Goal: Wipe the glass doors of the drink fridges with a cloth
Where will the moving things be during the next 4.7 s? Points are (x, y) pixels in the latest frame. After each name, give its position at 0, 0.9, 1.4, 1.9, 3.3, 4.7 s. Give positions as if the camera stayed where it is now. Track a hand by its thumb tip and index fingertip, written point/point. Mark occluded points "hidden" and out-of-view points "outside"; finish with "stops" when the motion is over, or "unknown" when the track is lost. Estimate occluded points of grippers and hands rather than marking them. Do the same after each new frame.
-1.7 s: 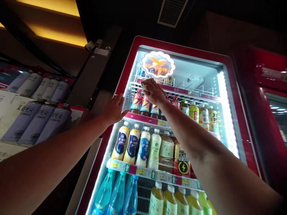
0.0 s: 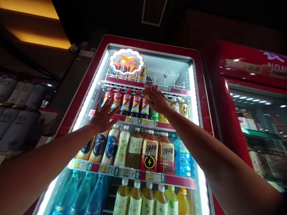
brown cleaning cloth: (149, 94) (175, 96) (194, 97) (201, 106) (179, 105) (136, 99)
left hand: (116, 118)/(120, 106) (119, 116)/(119, 106) (120, 117)/(121, 107) (121, 118)/(122, 107) (121, 120)/(122, 108) (98, 126)/(107, 116)
right hand: (147, 99)/(145, 90) (173, 101)/(170, 92) (190, 100)/(189, 91) (196, 109)/(194, 100) (175, 109)/(173, 100) (129, 104)/(130, 95)

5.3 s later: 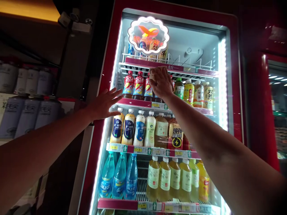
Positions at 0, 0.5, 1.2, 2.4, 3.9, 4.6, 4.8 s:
brown cleaning cloth: (157, 76) (136, 80) (123, 72) (131, 100) (203, 109) (213, 116) (231, 109)
left hand: (120, 113)/(123, 96) (119, 114)/(118, 90) (111, 112)/(111, 99) (109, 115)/(108, 103) (122, 113)/(121, 100) (174, 122)/(175, 109) (175, 122)/(175, 109)
right hand: (148, 81)/(149, 69) (130, 88)/(129, 76) (112, 79)/(113, 68) (130, 109)/(122, 100) (196, 117)/(193, 106) (208, 124)/(203, 113) (222, 116)/(221, 104)

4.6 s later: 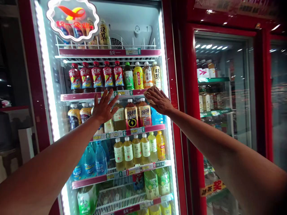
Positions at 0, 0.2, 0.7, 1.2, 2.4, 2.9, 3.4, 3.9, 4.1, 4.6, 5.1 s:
brown cleaning cloth: (152, 94) (166, 85) (169, 95) (170, 105) (152, 102) (146, 102) (133, 100) (117, 104) (111, 110) (100, 110) (88, 110)
left hand: (117, 107)/(118, 95) (118, 107)/(118, 95) (124, 108)/(119, 95) (126, 110)/(120, 94) (125, 113)/(125, 100) (117, 119)/(120, 107) (112, 124)/(114, 111) (99, 129)/(100, 116) (95, 133)/(96, 118) (86, 134)/(87, 119) (79, 136)/(77, 118)
right hand: (149, 102)/(145, 93) (160, 92)/(160, 82) (163, 103)/(163, 93) (164, 112)/(164, 102) (146, 108)/(147, 98) (140, 107)/(142, 96) (126, 107)/(128, 95) (111, 112)/(112, 99) (106, 118)/(103, 106) (95, 119)/(92, 108) (83, 119)/(79, 107)

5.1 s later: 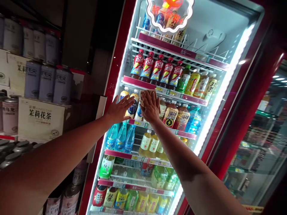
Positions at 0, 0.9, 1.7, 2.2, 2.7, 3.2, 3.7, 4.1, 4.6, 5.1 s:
brown cleaning cloth: (148, 99) (127, 90) (126, 102) (142, 108) (157, 112) (172, 119) (176, 125) (191, 126) (192, 128) (203, 129)
left hand: (130, 116)/(135, 101) (121, 118)/(119, 103) (119, 130)/(114, 114) (128, 120)/(124, 105) (129, 120)/(124, 106) (128, 120)/(122, 107) (128, 120)/(122, 106) (137, 120)/(135, 107) (163, 124)/(172, 114) (163, 125)/(169, 114)
right hand: (140, 104)/(141, 93) (122, 99)/(119, 88) (122, 112)/(118, 101) (135, 118)/(136, 106) (148, 120)/(151, 109) (163, 124)/(170, 114) (167, 130)/(173, 120) (180, 129)/(189, 120) (182, 132)/(187, 123) (193, 133)/(197, 123)

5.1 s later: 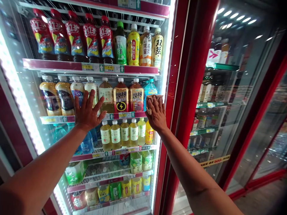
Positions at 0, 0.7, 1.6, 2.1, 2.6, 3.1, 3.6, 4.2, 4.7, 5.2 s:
brown cleaning cloth: (155, 103) (169, 105) (166, 112) (150, 112) (133, 114) (123, 116) (116, 116) (99, 120) (92, 119) (86, 118)
left hand: (106, 112)/(104, 97) (107, 112)/(103, 98) (107, 114)/(103, 100) (109, 117)/(104, 101) (108, 121)/(108, 104) (101, 125)/(103, 112) (89, 133)/(89, 121) (65, 140)/(56, 124) (64, 142)/(47, 126) (61, 143)/(47, 126)
right hand: (146, 110)/(148, 98) (160, 111)/(165, 99) (154, 117)/(162, 106) (139, 119)/(148, 107) (123, 123)/(128, 110) (114, 124)/(119, 111) (107, 123)/(111, 111) (93, 129)/(89, 117) (88, 128)/(83, 114) (80, 127)/(76, 113)

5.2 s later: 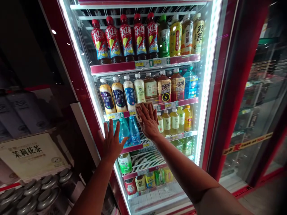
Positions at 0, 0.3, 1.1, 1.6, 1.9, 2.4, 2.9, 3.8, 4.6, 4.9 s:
brown cleaning cloth: (144, 111) (127, 116) (105, 113) (102, 124) (108, 115) (123, 115) (139, 114) (173, 110) (185, 106) (192, 105)
left hand: (126, 136)/(118, 121) (122, 135)/(115, 122) (115, 141)/(101, 129) (116, 146)/(97, 137) (115, 144)/(98, 134) (122, 139)/(110, 128) (124, 134)/(109, 127) (145, 129)/(133, 120) (149, 130)/(132, 120) (147, 131)/(131, 121)
right hand: (139, 120)/(136, 107) (126, 125)/(119, 114) (106, 126)/(97, 116) (97, 135)/(89, 128) (107, 127)/(99, 117) (121, 127)/(115, 116) (137, 125)/(133, 114) (165, 120)/(166, 108) (175, 115)/(180, 102) (182, 113)/(186, 101)

